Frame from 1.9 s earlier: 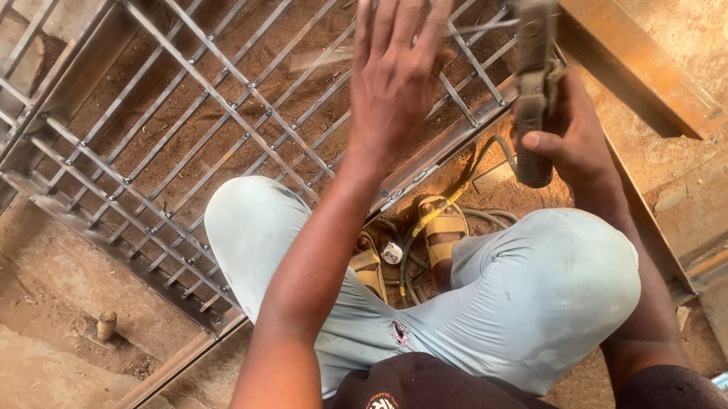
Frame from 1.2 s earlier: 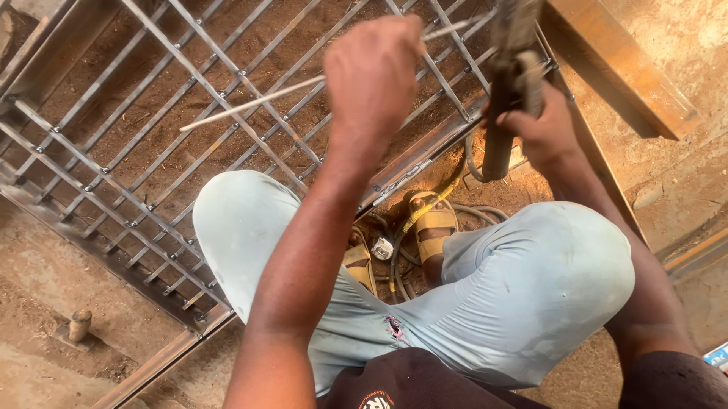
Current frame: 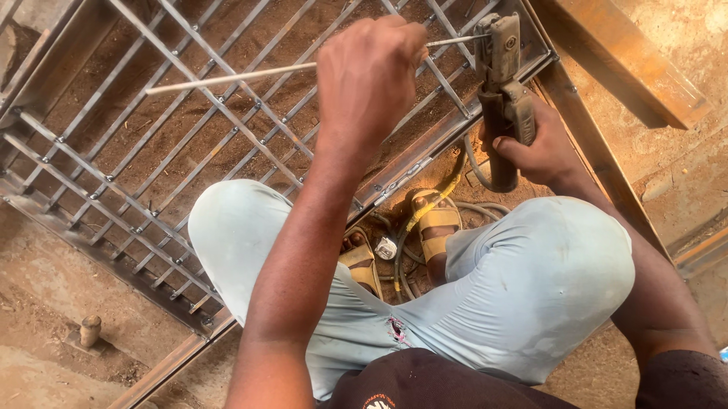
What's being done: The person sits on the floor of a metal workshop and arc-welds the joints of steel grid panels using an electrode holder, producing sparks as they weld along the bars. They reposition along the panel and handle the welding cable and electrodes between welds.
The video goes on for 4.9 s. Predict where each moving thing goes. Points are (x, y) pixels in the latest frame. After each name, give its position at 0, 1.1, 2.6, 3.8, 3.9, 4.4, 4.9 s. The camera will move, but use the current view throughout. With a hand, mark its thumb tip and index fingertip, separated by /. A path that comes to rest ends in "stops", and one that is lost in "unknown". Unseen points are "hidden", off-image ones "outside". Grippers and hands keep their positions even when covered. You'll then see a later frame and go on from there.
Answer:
welding electrode holder: (504, 100) (505, 99) (503, 125) (522, 109) (521, 109) (529, 106) (531, 144)
welding electrode rod: (313, 66) (327, 59) (439, 33) (485, 25) (486, 30) (489, 34) (428, 55)
left hand: (392, 36)/(401, 61) (419, 30)/(414, 47) (509, 183)/(509, 177) (496, 159)/(499, 158) (497, 160)/(498, 159) (477, 146)/(479, 118) (474, 57)/(472, 63)
right hand: (501, 144)/(496, 114) (500, 133)/(501, 108) (493, 178)/(524, 126) (488, 143)/(518, 105) (485, 147)/(518, 108) (496, 154)/(535, 99) (493, 172)/(542, 105)

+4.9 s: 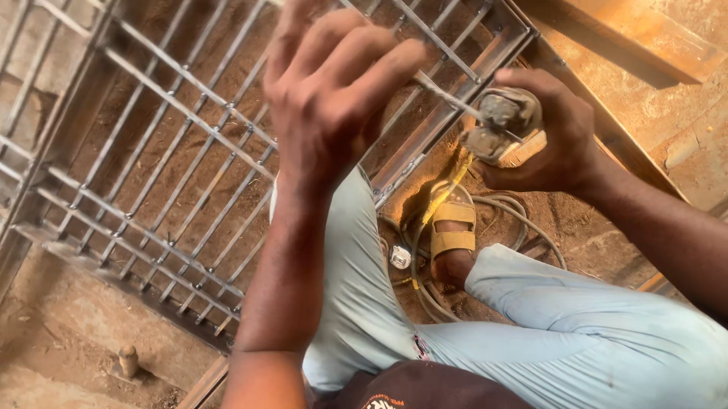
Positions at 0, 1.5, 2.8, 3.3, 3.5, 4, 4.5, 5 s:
welding electrode holder: (508, 125) (547, 77) (509, 94) (502, 89) (505, 81) (501, 34) stops
welding electrode rod: (381, 55) (354, 73) (344, 79) (347, 85) (346, 93) (344, 67) (327, 70) (339, 76)
left hand: (414, 47)/(417, 54) (404, 65)/(411, 54) (397, 82)/(398, 77) (397, 84)/(401, 76) (392, 90)/(398, 80) (396, 40)/(388, 29) (391, 30)/(388, 31) (398, 31)/(395, 19)
right hand: (479, 160)/(508, 83) (526, 76)/(578, 41) (512, 88)/(555, 47) (500, 89)/(544, 46) (500, 89)/(541, 47) (477, 94)/(493, 34) (489, 81)/(493, 54) (472, 79)/(486, 46)

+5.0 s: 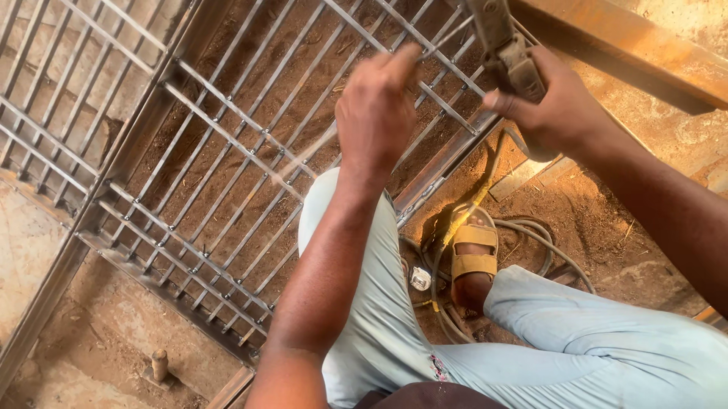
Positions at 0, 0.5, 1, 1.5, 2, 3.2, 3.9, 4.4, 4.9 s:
welding electrode holder: (514, 66) (509, 95) (469, 135) (466, 130) (474, 114) (466, 121) (467, 137) stops
welding electrode rod: (364, 105) (457, 27) (408, 59) (410, 52) (426, 50) (415, 53) (414, 65) (414, 72) (418, 80)
left hand: (418, 64)/(416, 53) (497, 182)/(481, 145) (515, 188)/(510, 179) (512, 178)/(507, 176) (506, 174)/(491, 152) (494, 165)/(481, 137) (498, 175)/(503, 164) stops
right hand: (490, 107)/(505, 75) (495, 132)/(519, 84) (472, 164)/(482, 120) (470, 162)/(481, 118) (473, 150)/(491, 109) (469, 147)/(485, 108) (469, 163)/(482, 121) stops

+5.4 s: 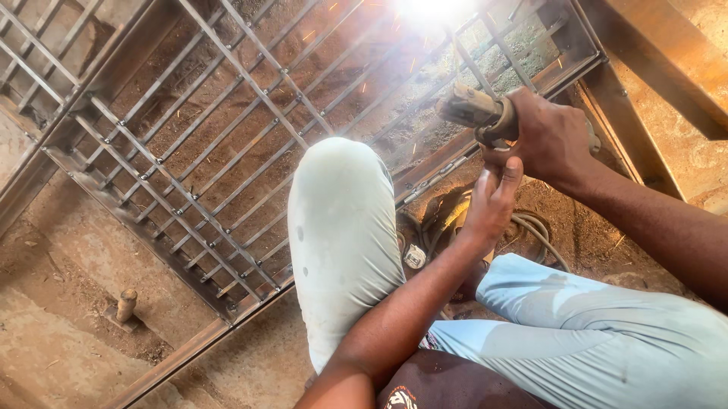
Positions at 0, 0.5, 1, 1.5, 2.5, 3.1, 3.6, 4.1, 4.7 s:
welding electrode holder: (487, 115) (484, 114) (484, 107) (485, 106) (478, 126) (474, 123) stops
welding electrode rod: (453, 48) (453, 50) (454, 34) (451, 37) (429, 43) (432, 53) (433, 59) (430, 58) (434, 70)
left hand: (514, 162)/(516, 148) (513, 160)/(515, 155) (511, 155)/(516, 148) (511, 155)/(514, 147) (515, 169)/(517, 175) (509, 163)/(515, 165) (507, 164)/(513, 164) (505, 163)/(513, 162) (505, 163)/(510, 156)
right hand: (484, 150)/(508, 108) (485, 152)/(507, 109) (483, 140)/(509, 101) (482, 142)/(508, 99) (481, 159)/(502, 117) (477, 155)/(497, 113) (478, 157)/(497, 112) (476, 158)/(493, 111) (479, 158)/(498, 118)

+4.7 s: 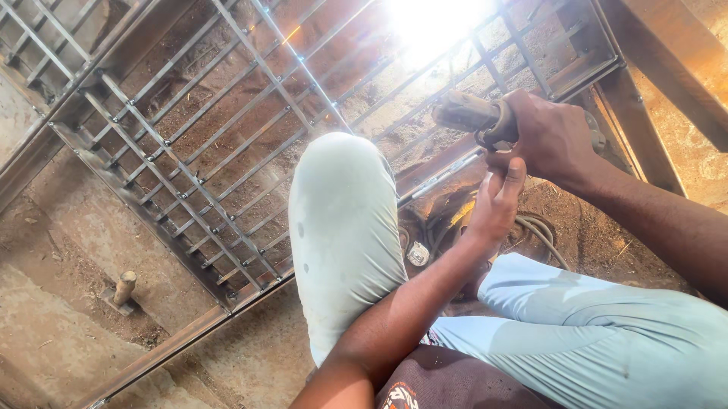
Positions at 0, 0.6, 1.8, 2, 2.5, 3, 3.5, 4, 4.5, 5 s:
welding electrode holder: (483, 118) (484, 115) (507, 93) (516, 62) (569, 43) (569, 45) (575, 47) stops
welding electrode rod: (449, 66) (448, 58) (465, 19) (482, 3) hidden hidden hidden hidden hidden hidden
left hand: (516, 162)/(520, 157) (514, 159)/(521, 165) (522, 153)/(514, 136) (515, 144)/(491, 105) (517, 146)/(498, 102) (516, 149)/(502, 107) (512, 146)/(500, 107) stops
right hand: (490, 157)/(511, 117) (487, 157)/(508, 108) (491, 128)/(520, 81) (496, 110)/(533, 63) (537, 51)/(564, 16) (555, 30)/(567, 10) (587, 5)/(580, 14) (584, 5)/outside (582, 2)/outside outside

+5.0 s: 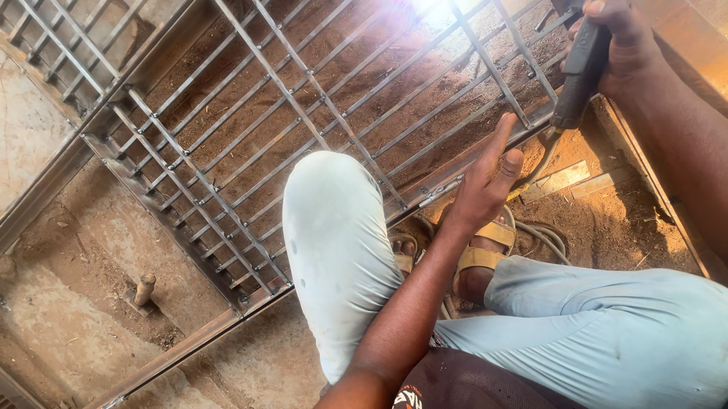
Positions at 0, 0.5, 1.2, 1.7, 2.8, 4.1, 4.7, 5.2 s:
right hand: (590, 6)/(582, 8) (588, 9)/(579, 10) (584, 12)/outside (583, 5)/(574, 3) outside outside outside outside

